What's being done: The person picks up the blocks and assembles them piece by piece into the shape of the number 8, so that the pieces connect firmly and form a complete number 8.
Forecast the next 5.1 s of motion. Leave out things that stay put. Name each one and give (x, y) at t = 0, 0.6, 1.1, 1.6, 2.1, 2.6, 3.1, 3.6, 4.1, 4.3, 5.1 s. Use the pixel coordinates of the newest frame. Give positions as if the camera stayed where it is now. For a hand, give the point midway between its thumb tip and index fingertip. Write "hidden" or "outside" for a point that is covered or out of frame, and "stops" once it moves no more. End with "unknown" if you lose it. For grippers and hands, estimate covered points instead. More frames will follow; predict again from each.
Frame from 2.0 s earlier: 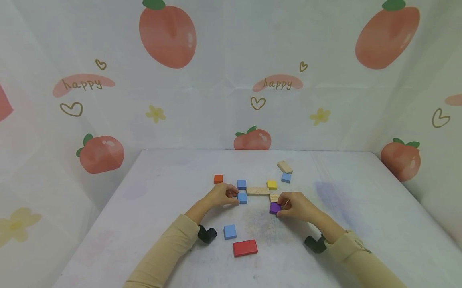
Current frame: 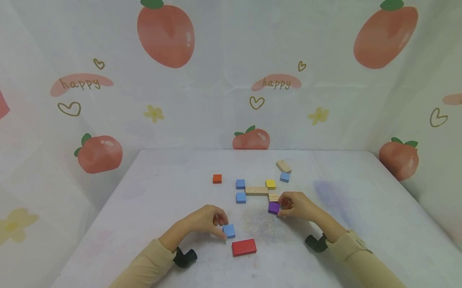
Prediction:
light blue square block: (229, 231) (229, 229) (231, 220) (233, 213) (237, 210) (243, 210) stops
left hand: (224, 235) (224, 232) (226, 223) (229, 217) (233, 213) (238, 213) stops

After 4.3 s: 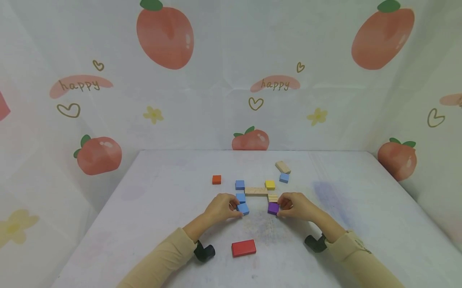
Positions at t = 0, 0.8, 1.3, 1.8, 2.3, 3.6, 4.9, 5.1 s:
left hand: (239, 213) (239, 212) (239, 212) (239, 212) (239, 212) (235, 223) (234, 255) (234, 254)

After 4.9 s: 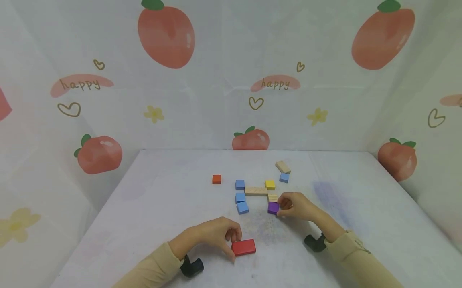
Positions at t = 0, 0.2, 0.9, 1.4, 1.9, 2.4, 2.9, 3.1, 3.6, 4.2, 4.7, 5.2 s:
red rectangular block: (244, 247) (244, 247) (246, 240) (248, 228) (253, 218) (257, 213) stops
left hand: (234, 254) (234, 253) (237, 242) (241, 231) (245, 221) (250, 216) stops

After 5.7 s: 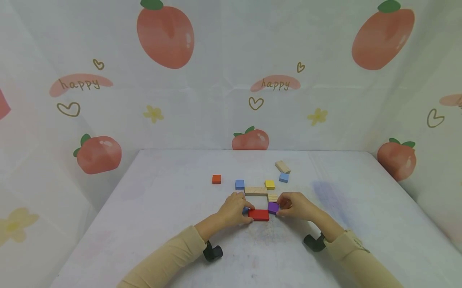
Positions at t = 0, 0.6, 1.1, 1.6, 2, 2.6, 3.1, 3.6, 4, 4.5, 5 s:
left hand: (252, 217) (252, 217) (243, 212) (241, 211) (240, 210) (240, 211) (240, 210) (237, 205) (235, 198) stops

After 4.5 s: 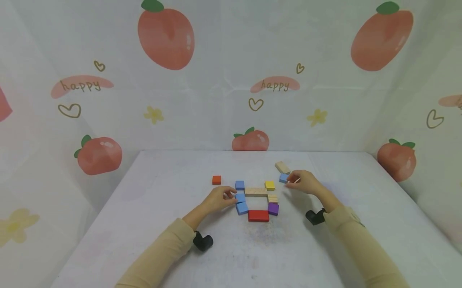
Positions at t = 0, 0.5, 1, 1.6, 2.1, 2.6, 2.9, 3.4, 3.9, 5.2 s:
light blue square block: (284, 178) (284, 179) (284, 179) (284, 178) (283, 177) (280, 176) (278, 176) (275, 175) (270, 175) (267, 177)
right hand: (286, 185) (287, 181) (287, 180) (286, 181) (285, 179) (283, 178) (281, 177) (277, 176) (273, 176) (269, 178)

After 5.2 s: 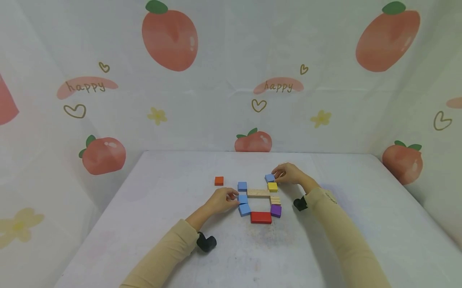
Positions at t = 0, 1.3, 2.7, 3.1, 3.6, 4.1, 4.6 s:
left hand: (237, 201) (237, 201) (226, 186) (213, 179) stops

